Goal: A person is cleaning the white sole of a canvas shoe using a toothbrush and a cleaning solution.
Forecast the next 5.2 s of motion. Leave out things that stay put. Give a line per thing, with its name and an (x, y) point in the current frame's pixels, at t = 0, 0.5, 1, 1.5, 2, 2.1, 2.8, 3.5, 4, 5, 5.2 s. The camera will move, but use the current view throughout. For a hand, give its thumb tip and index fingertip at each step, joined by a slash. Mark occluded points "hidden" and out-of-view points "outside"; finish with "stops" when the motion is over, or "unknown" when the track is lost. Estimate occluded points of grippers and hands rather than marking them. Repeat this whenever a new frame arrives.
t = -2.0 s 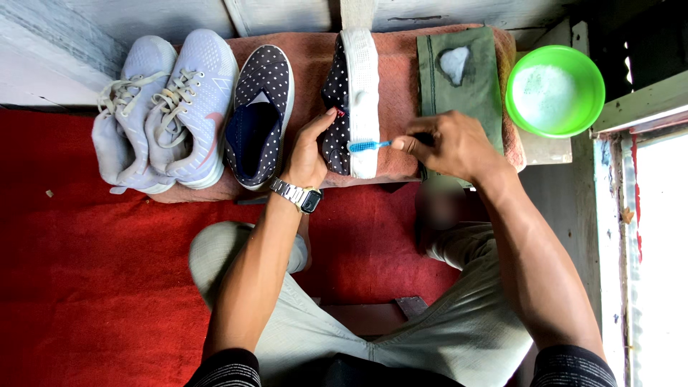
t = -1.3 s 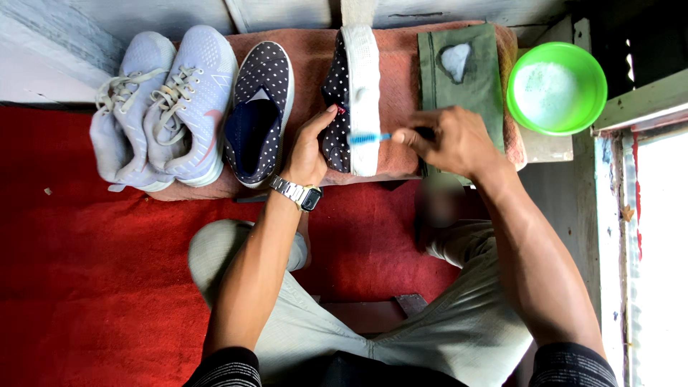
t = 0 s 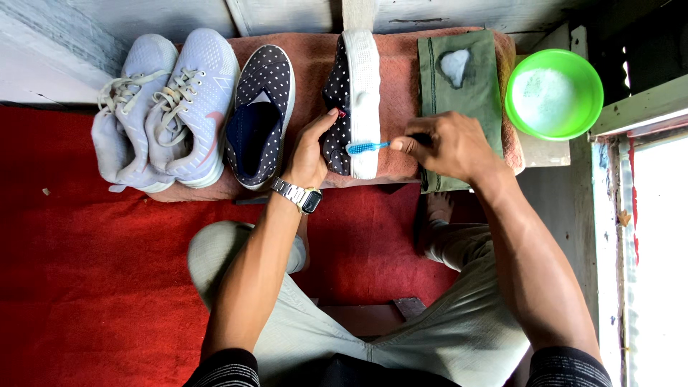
blue toothbrush: (390, 144) (398, 127) (391, 144) (398, 126) (390, 143) (394, 127) (394, 129) (391, 132) stops
right hand: (390, 135)/(409, 148) (399, 125)/(417, 135) (392, 137)/(407, 146) (400, 124)/(418, 135) (392, 137)/(411, 149) (396, 129)/(414, 141) (396, 124)/(412, 136) (393, 128)/(411, 137) (390, 134)/(406, 141) (388, 134)/(405, 144) (391, 126)/(407, 139)

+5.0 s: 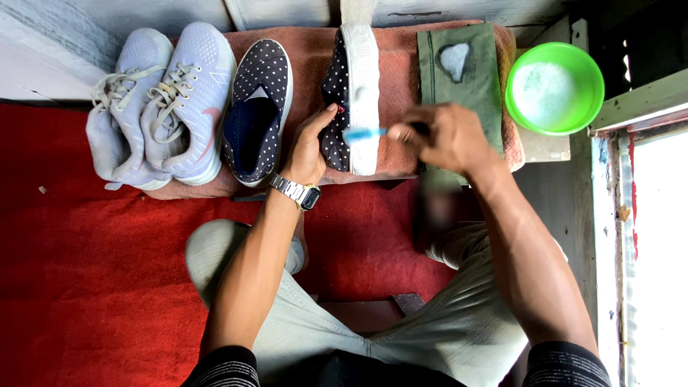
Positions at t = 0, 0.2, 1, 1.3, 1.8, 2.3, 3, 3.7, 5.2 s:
right hand: (388, 130)/(405, 139) (391, 121)/(408, 135) (397, 118)/(414, 123) (387, 130)/(407, 132) (393, 121)/(408, 128) (383, 136)/(400, 138) (387, 132)/(404, 129) (396, 125)/(412, 123) (396, 127)/(413, 125)

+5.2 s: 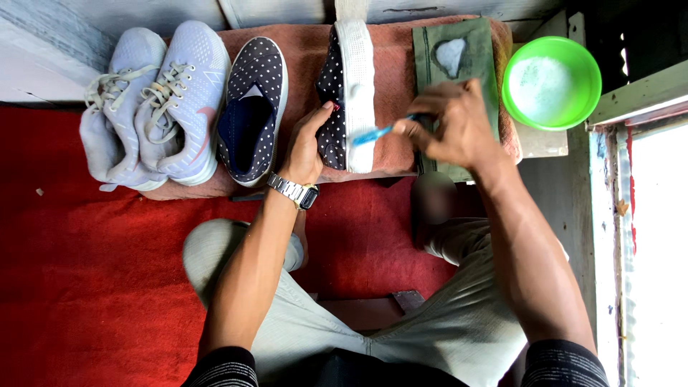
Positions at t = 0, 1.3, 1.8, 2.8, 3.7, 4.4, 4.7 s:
blue toothbrush: (392, 129) (383, 149) (383, 148) (383, 147) (395, 141) (383, 153) (392, 141)
right hand: (392, 124)/(409, 122) (386, 144)/(402, 140) (386, 143)/(404, 138) (385, 143)/(404, 139) (396, 137)/(414, 133) (386, 149)/(406, 145) (394, 139)/(412, 134)

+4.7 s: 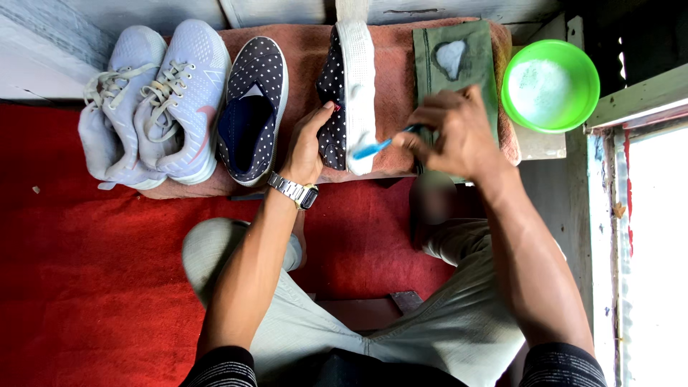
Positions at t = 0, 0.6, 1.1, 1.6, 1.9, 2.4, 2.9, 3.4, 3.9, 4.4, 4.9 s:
blue toothbrush: (391, 142) (392, 151) (396, 147) (397, 146) (384, 167) (388, 164) (393, 146) (386, 175) (391, 168) (392, 178) (396, 176)
right hand: (394, 140)/(412, 135) (393, 151)/(413, 143) (398, 144)/(416, 136) (397, 145)/(418, 135) (387, 166)/(403, 153) (394, 163)/(409, 150) (396, 145)/(418, 133) (408, 182)/(395, 177) (416, 172)/(408, 167) (411, 178)/(401, 180) (407, 180)/(410, 183)

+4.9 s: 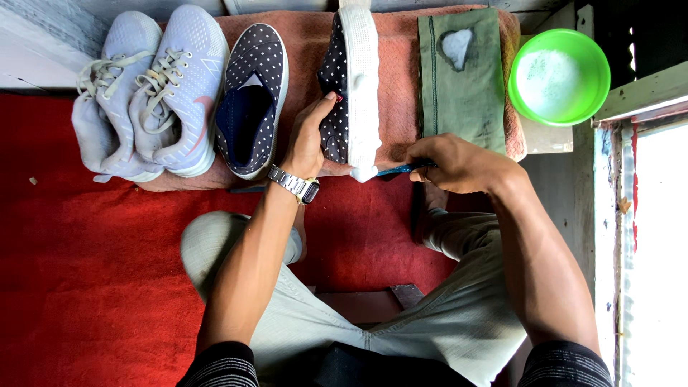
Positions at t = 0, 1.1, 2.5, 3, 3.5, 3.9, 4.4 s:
blue toothbrush: (397, 170) (395, 152) (401, 111) (397, 133) (399, 111) (401, 113) (396, 129)
right hand: (408, 174)/(411, 177) (422, 150)/(412, 156) (422, 109)/(417, 113) (418, 130)/(410, 132) (418, 110)/(415, 111) (423, 112)/(416, 115) (417, 126)/(411, 129)

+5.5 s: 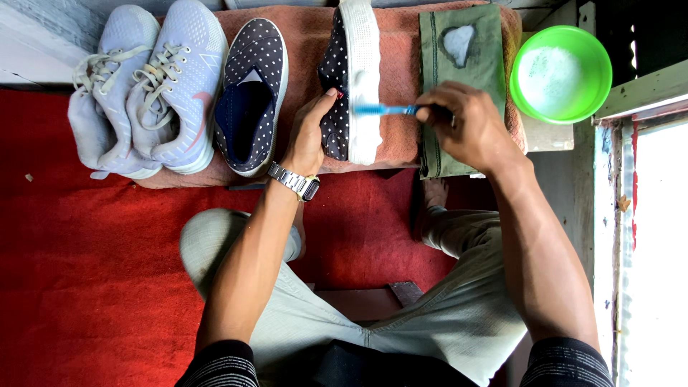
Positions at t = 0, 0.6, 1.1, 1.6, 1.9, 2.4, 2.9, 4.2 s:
blue toothbrush: (401, 110) (398, 127) (398, 115) (403, 100) (397, 121) (402, 105) (403, 106) (411, 103)
right hand: (422, 109)/(416, 110) (419, 125)/(411, 126) (419, 112)/(414, 113) (423, 99)/(418, 100) (417, 114)/(410, 119) (424, 105)/(419, 107) (424, 105)/(419, 104) (430, 109)/(427, 111)

